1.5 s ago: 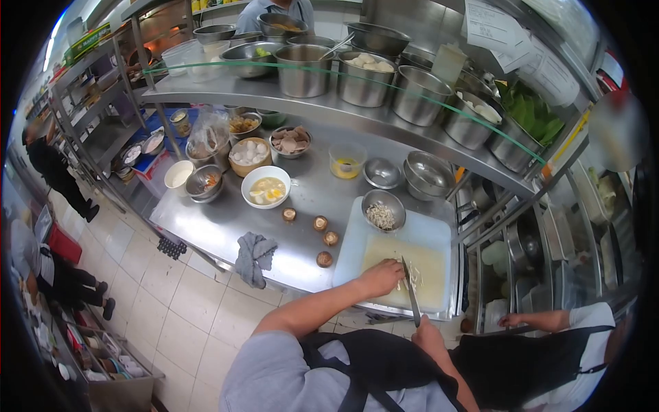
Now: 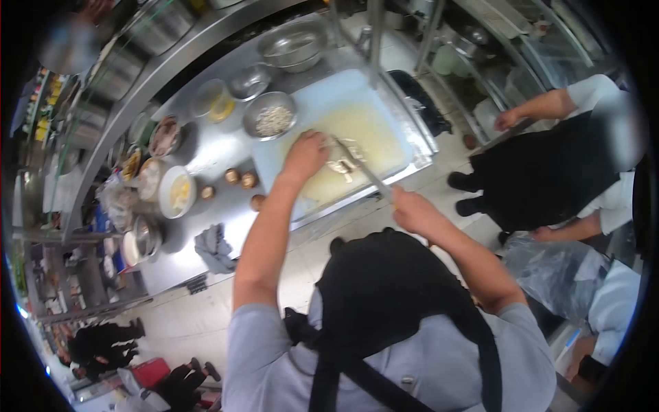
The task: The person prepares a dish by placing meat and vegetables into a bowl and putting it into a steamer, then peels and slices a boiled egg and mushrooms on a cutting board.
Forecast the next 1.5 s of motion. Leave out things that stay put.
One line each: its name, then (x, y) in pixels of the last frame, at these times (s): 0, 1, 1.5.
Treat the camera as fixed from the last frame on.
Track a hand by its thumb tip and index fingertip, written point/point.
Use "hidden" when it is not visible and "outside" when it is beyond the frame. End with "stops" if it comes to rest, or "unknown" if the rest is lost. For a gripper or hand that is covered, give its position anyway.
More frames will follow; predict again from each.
left hand: (321, 145)/(320, 146) (338, 174)/(347, 162) (341, 171)/(349, 165)

